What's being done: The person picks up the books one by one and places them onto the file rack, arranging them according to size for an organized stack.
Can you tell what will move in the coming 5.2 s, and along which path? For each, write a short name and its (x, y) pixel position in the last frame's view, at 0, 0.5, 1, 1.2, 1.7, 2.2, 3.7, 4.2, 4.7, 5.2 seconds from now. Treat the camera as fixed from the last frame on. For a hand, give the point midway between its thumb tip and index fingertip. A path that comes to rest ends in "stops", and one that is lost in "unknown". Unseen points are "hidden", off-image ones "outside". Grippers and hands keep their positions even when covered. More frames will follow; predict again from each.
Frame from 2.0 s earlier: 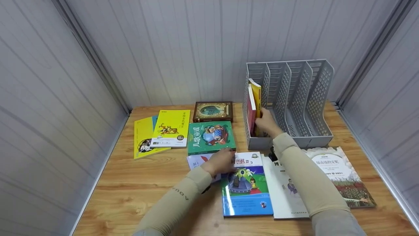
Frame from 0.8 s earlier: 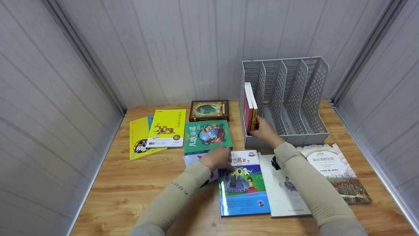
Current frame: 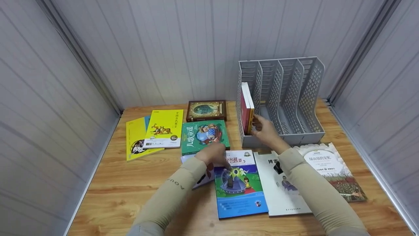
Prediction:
blue and white illustrated book: (239, 182) (238, 181) (237, 182) (236, 182) (233, 177) (230, 170) (247, 130) (253, 127) (256, 126) (261, 122)
left hand: (226, 163) (224, 154) (222, 154) (220, 154) (217, 149) (212, 143) (214, 126) (220, 126) (223, 127) (230, 128)
right hand: (250, 121) (252, 122) (256, 125) (256, 128) (254, 134) (252, 137) (241, 148) (246, 142) (252, 134) (254, 130)

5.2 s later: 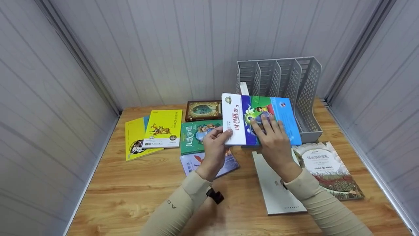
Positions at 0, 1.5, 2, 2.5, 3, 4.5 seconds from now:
blue and white illustrated book: (260, 121) (277, 87) (284, 92) (276, 93) (272, 93) (265, 102)
left hand: (229, 127) (240, 136) (245, 136) stops
right hand: (252, 129) (280, 102) (280, 103) (274, 105) (270, 104) (260, 110)

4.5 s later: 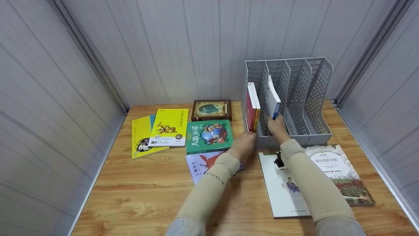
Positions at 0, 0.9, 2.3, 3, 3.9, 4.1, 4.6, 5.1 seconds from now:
white book with seated figure: (289, 184) (289, 184) (291, 183) (291, 183) (286, 187) (281, 186) (271, 183) (263, 178)
left hand: (253, 137) (253, 137) (270, 162) (271, 164) (261, 169) (257, 165) (246, 161) (241, 155)
right hand: (268, 111) (268, 112) (283, 127) (289, 132) (288, 136) stops

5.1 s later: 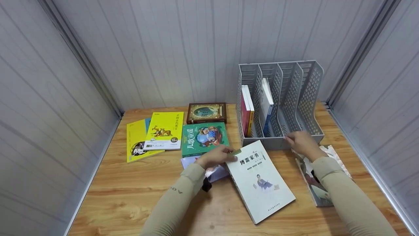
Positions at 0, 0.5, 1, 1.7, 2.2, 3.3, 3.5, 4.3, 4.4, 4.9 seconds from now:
white book with seated figure: (259, 180) (254, 172) (256, 157) (252, 132) (249, 119) (259, 121) (262, 121) (270, 108) (272, 103) (277, 88)
left hand: (236, 157) (232, 151) (229, 141) (222, 128) (217, 123) (230, 126) (234, 126) (237, 120) (237, 120) (243, 128)
right hand: (282, 137) (282, 137) (283, 135) (285, 111) (265, 121) (253, 128) (252, 126) (270, 111) (273, 107) (288, 93)

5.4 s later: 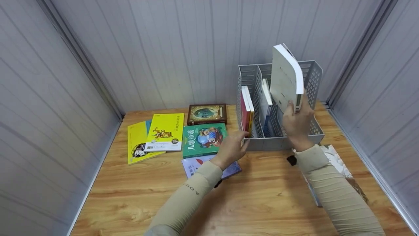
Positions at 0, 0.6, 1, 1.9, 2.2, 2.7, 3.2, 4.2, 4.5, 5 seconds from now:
white book with seated figure: (287, 83) (285, 88) (285, 91) (276, 101) (274, 102) (271, 105) stops
left hand: (247, 136) (248, 140) (247, 141) (250, 139) (250, 140) (249, 139) (250, 139) (269, 156) (282, 164) (307, 180)
right hand: (291, 92) (284, 95) (281, 100) (271, 108) (270, 110) (266, 115) (275, 116) (302, 129) (304, 133) (304, 135)

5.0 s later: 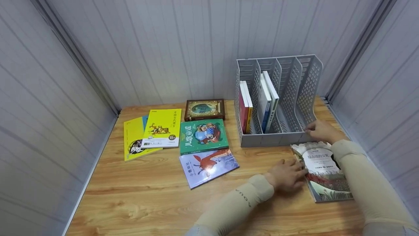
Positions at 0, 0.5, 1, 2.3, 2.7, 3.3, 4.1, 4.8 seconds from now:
book with flower meadow cover: (325, 171) (323, 171) (318, 172) (269, 180) stops
left hand: (305, 176) (312, 185) (300, 189) (247, 192) (246, 170) (248, 164) (246, 156) (245, 150)

